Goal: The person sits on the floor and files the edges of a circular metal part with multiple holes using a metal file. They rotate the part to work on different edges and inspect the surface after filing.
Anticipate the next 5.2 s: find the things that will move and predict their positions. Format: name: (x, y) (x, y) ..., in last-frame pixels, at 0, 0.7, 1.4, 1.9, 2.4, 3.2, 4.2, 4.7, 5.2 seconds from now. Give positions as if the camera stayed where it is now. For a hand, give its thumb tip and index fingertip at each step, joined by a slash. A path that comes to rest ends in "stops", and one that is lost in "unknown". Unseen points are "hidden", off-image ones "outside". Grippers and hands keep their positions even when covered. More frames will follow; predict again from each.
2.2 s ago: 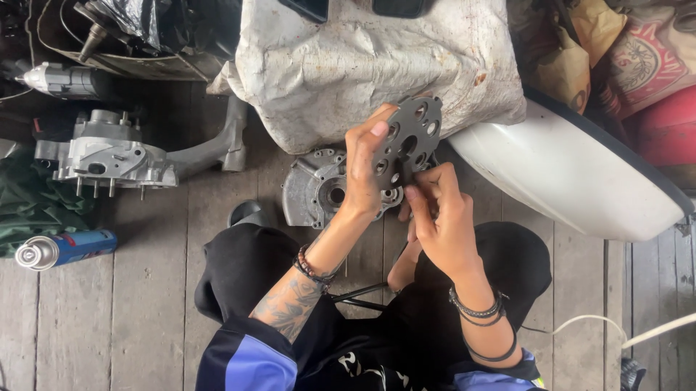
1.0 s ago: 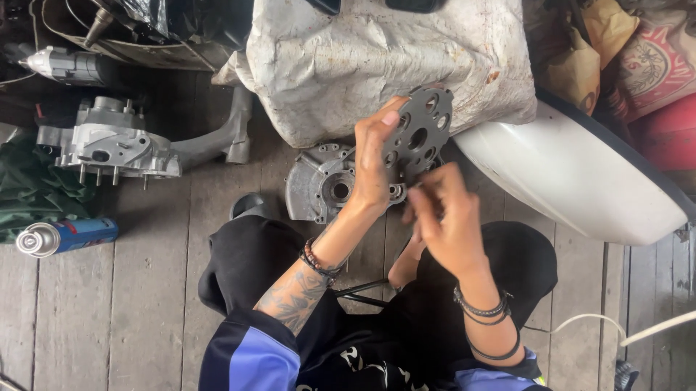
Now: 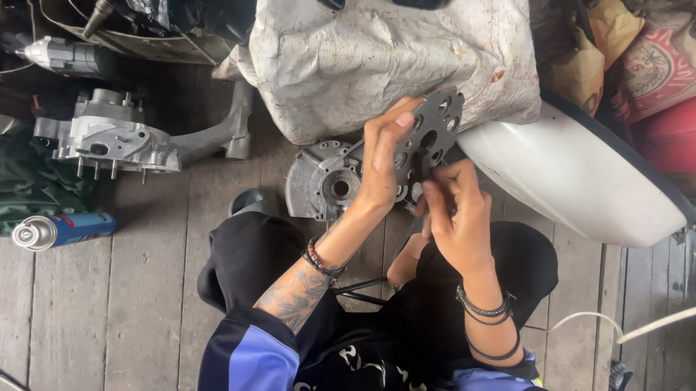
dark metal file: (430, 182) (428, 184) (424, 186) (418, 188) (419, 189) (416, 192) (420, 188) (416, 192) (424, 188)
left hand: (411, 117)/(440, 116) (413, 112)/(442, 108) (414, 110)/(439, 101) (417, 102)/(441, 89) (418, 105)/(444, 96) (414, 101)/(441, 97) (417, 107)/(450, 108) (416, 108)/(443, 104) (418, 109)/(443, 104)
right hand: (430, 182)/(431, 181) (430, 184)/(430, 180) (424, 185)/(426, 180) (420, 188)/(420, 184) (418, 191)/(421, 186) (416, 195)/(418, 191) (423, 194)/(423, 186) (415, 197)/(417, 191) (423, 193)/(425, 183)

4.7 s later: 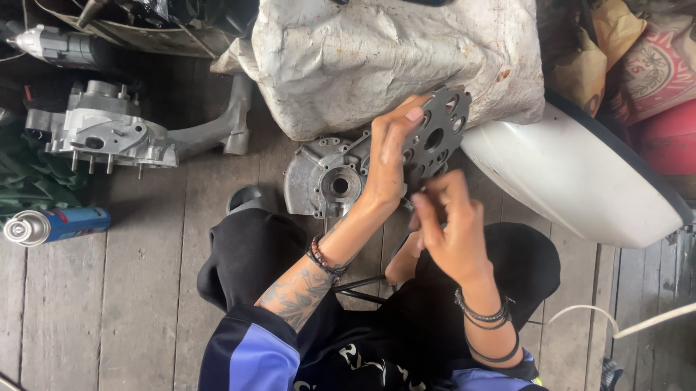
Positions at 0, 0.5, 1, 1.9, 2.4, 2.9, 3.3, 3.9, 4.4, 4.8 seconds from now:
dark metal file: (421, 191) (429, 187) (425, 188) (442, 180) (421, 191) (440, 182) (422, 192) (434, 189) (440, 192) (442, 194)
left hand: (424, 106)/(451, 103) (427, 107)/(451, 102) (431, 102)/(452, 95) (432, 109)/(457, 105) (426, 107)/(452, 105) (431, 106)/(456, 102) (427, 103)/(453, 96) (419, 105)/(450, 98) (414, 108)/(450, 106) (410, 102)/(445, 101)
right hand: (419, 196)/(422, 190) (428, 193)/(429, 183) (425, 195)/(425, 187) (445, 183)/(445, 178) (422, 197)/(423, 193) (439, 187)/(440, 183) (423, 197)/(425, 190) (434, 193)/(435, 189) stops

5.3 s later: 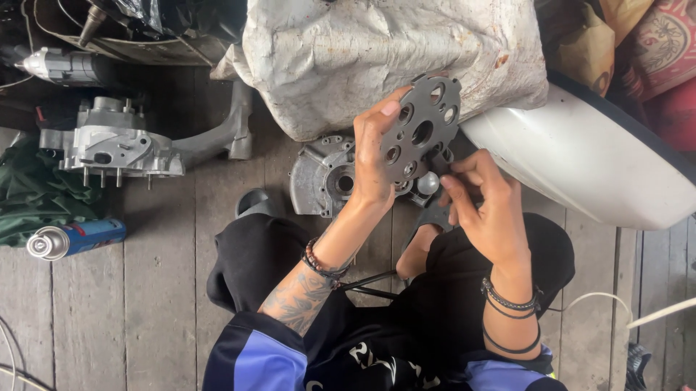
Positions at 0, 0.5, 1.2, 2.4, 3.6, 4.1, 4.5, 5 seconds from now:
round metal plate with holes: (423, 133) (435, 140) (437, 142) (434, 142) (444, 156) (458, 168) (463, 170) (465, 181)
dark metal file: (452, 179) (452, 184) (457, 196) (467, 195) (487, 168) (496, 178) (509, 163) (539, 167)
left hand: (398, 103)/(432, 98) (417, 114)/(446, 99) (423, 120)/(450, 100) (418, 118)/(455, 98) (439, 126)/(468, 108) (456, 146)/(487, 132) (458, 145)/(487, 135) (463, 155)/(487, 146)
right hand: (447, 178)/(450, 174) (448, 180)/(451, 178) (448, 182)/(453, 181) (466, 171)/(467, 170) (478, 162)/(487, 162) (467, 172)/(480, 172) (487, 161)/(500, 155) (498, 171)/(508, 167)

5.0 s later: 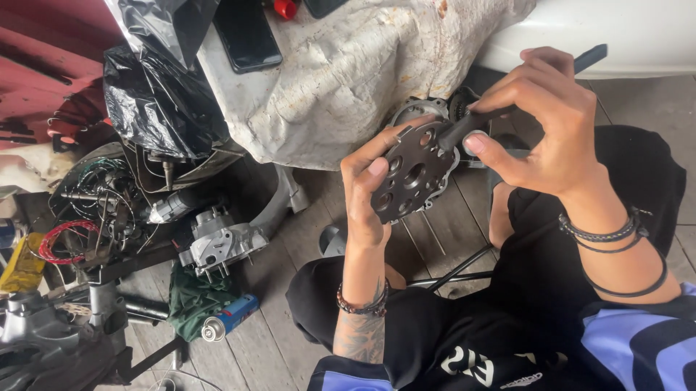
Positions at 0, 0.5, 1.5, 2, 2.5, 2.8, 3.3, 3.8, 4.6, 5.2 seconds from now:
round metal plate with holes: (414, 173) (415, 175) (417, 172) (416, 178) (425, 194) (432, 206) (494, 319) outside outside outside
dark metal file: (511, 103) (529, 95) (526, 98) (530, 92) (497, 140) (483, 131) (548, 261) outside outside outside
left hand: (385, 159)/(429, 124) (391, 162)/(432, 128) (392, 158)/(434, 130) (390, 159)/(434, 126) (407, 170)/(434, 101) (404, 191)/(434, 147) (469, 313)/(475, 312) outside outside outside
right hand: (467, 133)/(484, 118) (447, 150)/(480, 116) (436, 160)/(471, 126) (458, 139)/(485, 107) (443, 153)/(454, 161) (434, 166)/(453, 172) (508, 276)/(508, 264) outside outside outside

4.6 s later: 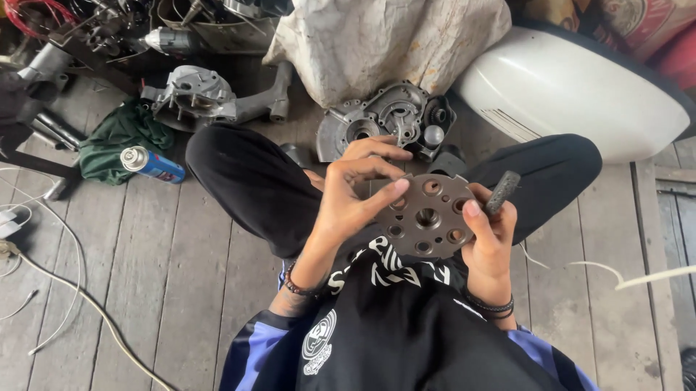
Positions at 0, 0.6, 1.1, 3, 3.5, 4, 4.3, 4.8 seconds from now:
round metal plate with holes: (427, 217) (421, 217) (418, 220) (436, 212) (436, 210) (447, 198) (447, 202) (414, 209)
dark metal file: (497, 199) (488, 205) (485, 208) (504, 202) (503, 200) (507, 202) (515, 198) (464, 199)
left hand: (408, 184)/(405, 181) (427, 194)/(426, 131) (424, 195)/(419, 133) unknown
right hand: (463, 199)/(460, 204) (456, 203)/(452, 215) (451, 211)/(445, 216) (474, 200)/(461, 205) (471, 200)/(460, 203) (492, 195)/(483, 186) (495, 199)/(486, 182) (474, 207)/(448, 198)

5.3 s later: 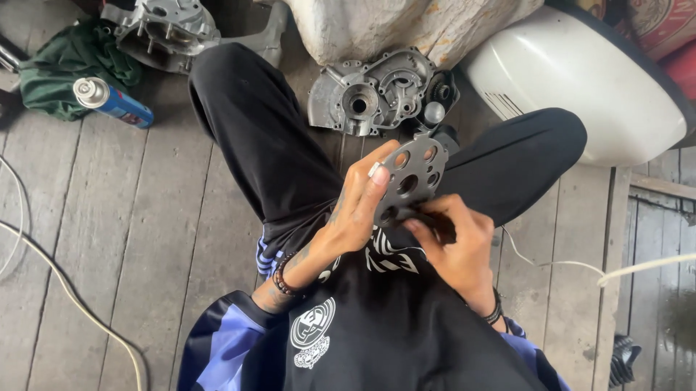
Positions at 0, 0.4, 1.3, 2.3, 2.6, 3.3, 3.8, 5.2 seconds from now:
round metal plate with holes: (409, 182) (404, 182) (394, 183) (371, 171) (378, 168) (386, 176) stops
dark metal file: (430, 219) (441, 201) (433, 227) (430, 219) (422, 225) (432, 209) (420, 224) (432, 213)
left hand: (402, 165)/(417, 173) (378, 162)/(402, 190) (368, 158)/(406, 181) (332, 157)/(387, 171) (339, 160)/(392, 168) (350, 167)/(403, 171) (347, 163)/(400, 170) (353, 162)/(401, 178)
right hand: (411, 212)/(430, 210) (423, 204)/(442, 205) (407, 222)/(429, 219) (408, 213)/(427, 212) (396, 222)/(417, 218) (399, 210)/(426, 201) (384, 221)/(413, 215) (396, 212)/(424, 208)

